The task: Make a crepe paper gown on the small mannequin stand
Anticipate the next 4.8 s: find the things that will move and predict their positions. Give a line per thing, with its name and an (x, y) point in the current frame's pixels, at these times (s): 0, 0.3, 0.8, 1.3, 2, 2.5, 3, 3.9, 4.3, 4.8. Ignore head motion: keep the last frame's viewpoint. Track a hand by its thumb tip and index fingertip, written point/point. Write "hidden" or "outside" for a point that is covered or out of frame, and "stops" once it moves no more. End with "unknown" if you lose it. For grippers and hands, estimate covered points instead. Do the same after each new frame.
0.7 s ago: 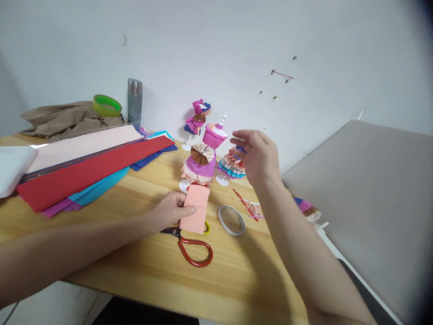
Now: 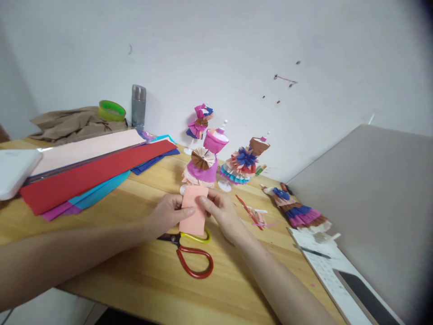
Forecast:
folded peach crepe paper: (194, 210) (191, 196) (167, 203) stops
left hand: (199, 213)/(196, 212) (195, 198)/(197, 191) (183, 178)/(173, 181) (217, 145)/(218, 143) (227, 146)/(223, 145) (214, 137)/(218, 145) (206, 140)/(212, 149) (208, 137)/(216, 144) (208, 138)/(215, 144) (215, 140)/(218, 139)
right hand: (197, 197)/(196, 203) (234, 165)/(234, 170) (230, 140)/(229, 137) (231, 138)/(220, 140) (236, 147)/(236, 141) (230, 142)/(227, 136) (226, 140)/(223, 138) (225, 141)/(225, 142) (225, 144)/(223, 147) (228, 144)/(228, 143)

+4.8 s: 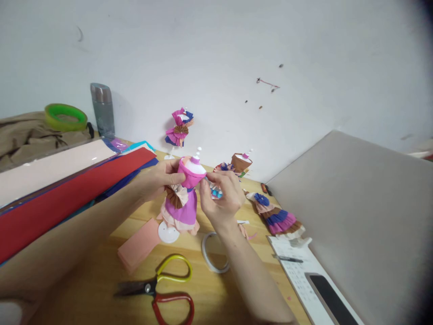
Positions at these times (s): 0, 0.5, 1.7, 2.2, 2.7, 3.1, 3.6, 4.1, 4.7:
mannequin in magenta paper gown: (183, 195) (185, 194) (186, 193) (180, 185) (180, 185) stops
red and yellow handled scissors: (156, 289) (156, 289) (156, 289) (156, 289) (165, 294) (213, 224) (213, 194) stops
left hand: (188, 177)/(194, 168) (190, 178)/(196, 167) (199, 181)/(198, 169) (196, 172)/(188, 164) (194, 184)/(191, 148) (185, 167)/(193, 147) (180, 173)/(193, 151) (179, 172)/(193, 156) (178, 168)/(187, 151)
right hand: (205, 178)/(205, 179) (209, 175)/(207, 176) (211, 181)/(209, 181) (159, 310)/(152, 281) (180, 313)/(164, 284) (223, 241)/(209, 219) (219, 204)/(211, 183) (219, 203)/(211, 182) (218, 204)/(208, 184)

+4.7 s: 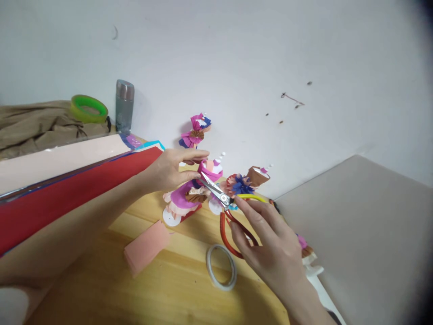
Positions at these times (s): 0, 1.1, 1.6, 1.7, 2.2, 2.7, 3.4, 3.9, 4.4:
mannequin in magenta paper gown: (193, 190) (193, 187) (194, 186) (194, 186) (194, 186) (198, 186) stops
red and yellow handled scissors: (230, 207) (230, 204) (231, 203) (231, 202) (233, 203) (241, 204) (246, 201) (245, 203) (253, 197)
left hand: (199, 174)/(210, 157) (199, 168)/(203, 167) (196, 171)/(206, 167) (197, 171)/(205, 167) (196, 173)/(207, 168) (201, 173)/(214, 174) (202, 171)/(212, 175) (202, 171)/(211, 173) (216, 182)/(214, 152)
right hand: (238, 218)/(233, 196) (236, 216)/(234, 198) (236, 215)/(234, 198) (236, 215)/(234, 197) (239, 214)/(236, 198) (246, 216)/(242, 197) (247, 212)/(244, 195) (246, 213)/(244, 197) (247, 204)/(250, 185)

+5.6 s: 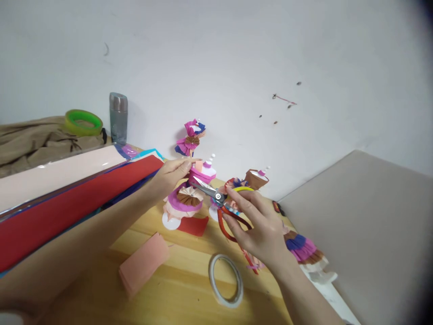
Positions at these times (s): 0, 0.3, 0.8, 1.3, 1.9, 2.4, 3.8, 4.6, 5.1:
red and yellow handled scissors: (225, 203) (227, 201) (227, 200) (229, 200) (232, 198) (235, 204) stops
left hand: (195, 161)/(205, 166) (195, 167)/(201, 177) (195, 165)/(201, 175) (196, 169)/(202, 174) (201, 172)/(187, 186) (199, 169)/(191, 185) (197, 172)/(197, 183) (199, 171)/(197, 183) (202, 172)/(200, 185)
right hand: (228, 210)/(225, 188) (231, 208)/(227, 186) (232, 208)/(227, 186) (233, 207)/(228, 185) (239, 207)/(230, 184) (241, 211)/(235, 189) stops

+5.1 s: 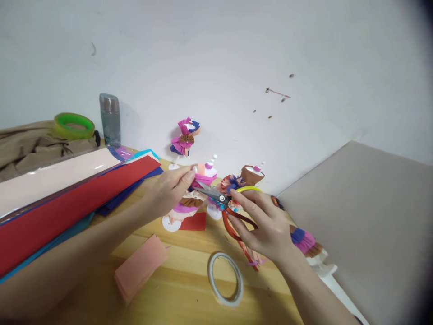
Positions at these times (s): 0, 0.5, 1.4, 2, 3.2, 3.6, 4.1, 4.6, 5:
red and yellow handled scissors: (229, 204) (255, 196) (221, 151) (217, 150) (261, 177) (256, 176) (247, 175) stops
left hand: (194, 171)/(193, 185) (196, 170)/(200, 172) (197, 183)/(194, 194) (202, 172)/(196, 187) (202, 174)/(205, 180) (207, 191)/(212, 174) (204, 192)/(210, 172) stops
right hand: (233, 211)/(230, 188) (249, 202)/(263, 172) (211, 159)/(216, 135) (207, 159)/(211, 139) (263, 177)/(248, 166) (265, 175)/(243, 172) (258, 174)/(232, 172) (262, 170)/(236, 171) (259, 173)/(236, 172)

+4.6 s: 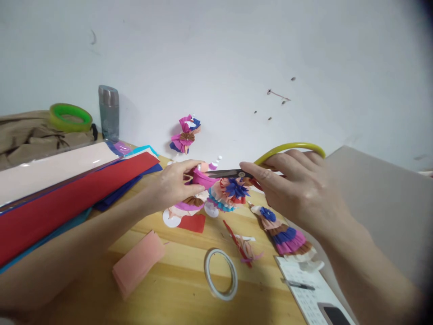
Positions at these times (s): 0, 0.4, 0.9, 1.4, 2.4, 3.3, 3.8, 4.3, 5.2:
mannequin in magenta paper gown: (192, 192) (193, 192) (192, 192) (192, 192) (206, 202) (207, 201) (192, 194) (192, 193) (197, 191)
red and yellow handled scissors: (251, 174) (250, 175) (248, 176) (248, 176) (285, 179) (262, 187) (253, 189) (280, 164) (246, 126)
mannequin with brown bodice and blue ruffled skirt: (233, 190) (233, 190) (233, 190) (233, 190) (233, 190) (233, 190) (233, 190) (233, 190) (225, 154)
left hand: (206, 188)/(212, 170) (205, 187)/(212, 170) (205, 187)/(210, 172) (204, 186)/(210, 170) (213, 208)/(212, 168) (218, 207)/(221, 174) (206, 191)/(210, 167) (209, 187)/(212, 171) (208, 186)/(208, 168)
right hand: (264, 171)/(239, 171) (261, 173)/(238, 171) (259, 174)/(237, 172) (261, 173)/(237, 172) (285, 185)/(271, 172) (267, 189)/(247, 178) (259, 194)/(242, 179) (269, 171)/(269, 157) (245, 134)/(242, 124)

